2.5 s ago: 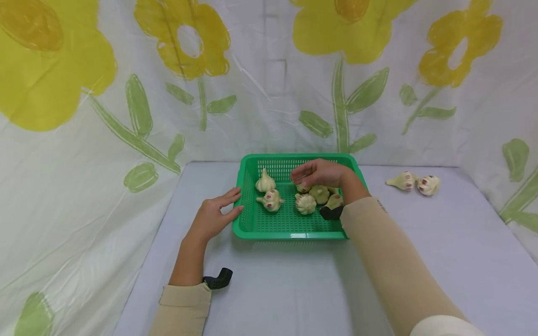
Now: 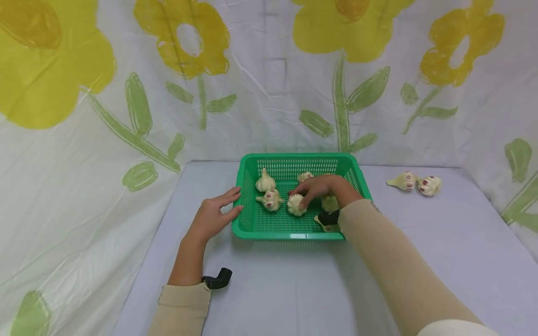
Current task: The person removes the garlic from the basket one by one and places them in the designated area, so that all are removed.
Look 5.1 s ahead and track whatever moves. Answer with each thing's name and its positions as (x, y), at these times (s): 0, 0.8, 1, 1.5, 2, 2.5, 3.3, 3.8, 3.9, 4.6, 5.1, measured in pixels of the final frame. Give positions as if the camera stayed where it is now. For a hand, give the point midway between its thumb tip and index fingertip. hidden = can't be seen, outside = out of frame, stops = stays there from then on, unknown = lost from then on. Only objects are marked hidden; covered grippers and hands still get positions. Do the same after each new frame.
white garlic bulb: (297, 204) (295, 201) (294, 200) (291, 188) (294, 169) (308, 157) (369, 140) (413, 148) (421, 150) (458, 169) (464, 188)
right hand: (290, 201) (290, 200) (289, 199) (285, 188) (291, 164) (304, 153) (365, 136) (409, 142) (417, 145) (458, 165) (465, 184)

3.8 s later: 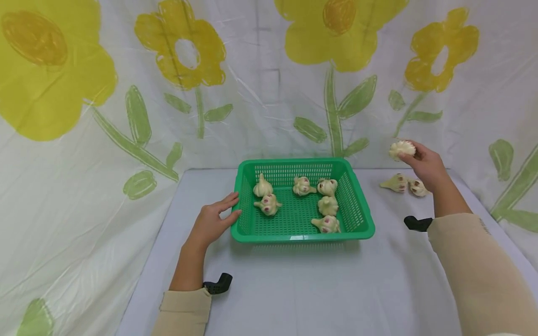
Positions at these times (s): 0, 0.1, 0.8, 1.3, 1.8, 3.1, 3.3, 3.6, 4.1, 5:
white garlic bulb: (402, 150) (410, 152) (445, 169) (452, 187) (445, 197) (444, 196) (444, 197) (443, 197) (442, 198) (436, 199)
right hand: (398, 145) (406, 147) (445, 165) (453, 184) (447, 194) (447, 194) (447, 194) (447, 194) (448, 191) (393, 151)

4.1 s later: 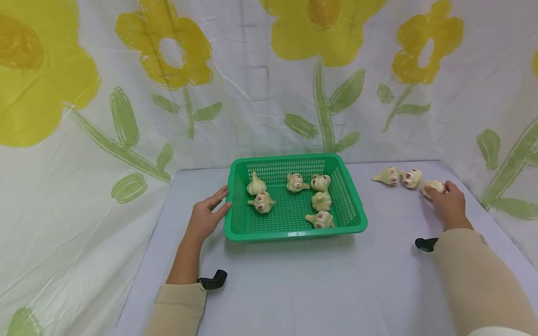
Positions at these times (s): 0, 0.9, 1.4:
right hand: (439, 183) (383, 145) (345, 160)

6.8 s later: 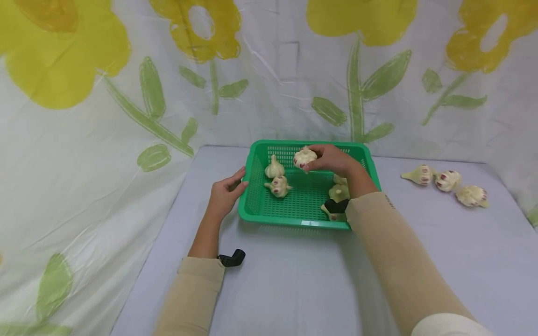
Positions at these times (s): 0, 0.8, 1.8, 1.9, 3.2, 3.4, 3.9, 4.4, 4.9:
white garlic bulb: (305, 158) (309, 150) (345, 134) (357, 130) (400, 159) (398, 162) (394, 170) (391, 174) (391, 175)
right hand: (301, 157) (303, 151) (338, 135) (349, 131) (393, 156) (391, 160) (388, 167) (386, 173) (386, 173)

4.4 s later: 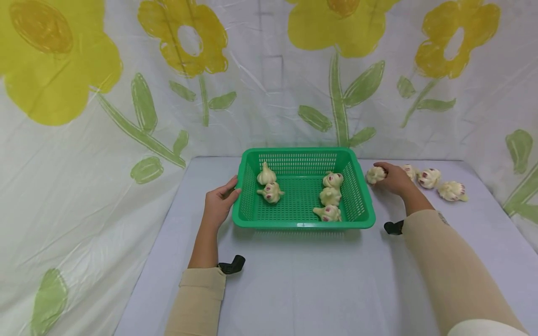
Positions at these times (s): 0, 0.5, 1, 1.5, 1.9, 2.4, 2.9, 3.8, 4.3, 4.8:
right hand: (371, 174) (371, 174) (370, 177) (372, 176) (373, 172) (368, 158) (336, 157) (314, 170) (324, 172) (322, 171)

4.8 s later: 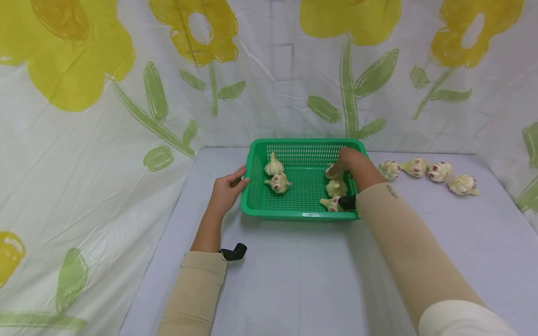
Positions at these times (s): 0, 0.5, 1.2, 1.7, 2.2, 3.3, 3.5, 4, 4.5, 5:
white garlic bulb: (334, 172) (332, 173) (332, 172) (332, 173) (331, 172) (327, 156) (327, 154) (329, 148) (344, 139) (370, 137)
right hand: (331, 164) (328, 170) (328, 173) (328, 175) (328, 175) (321, 156) (321, 154) (324, 148) (336, 138) (363, 136)

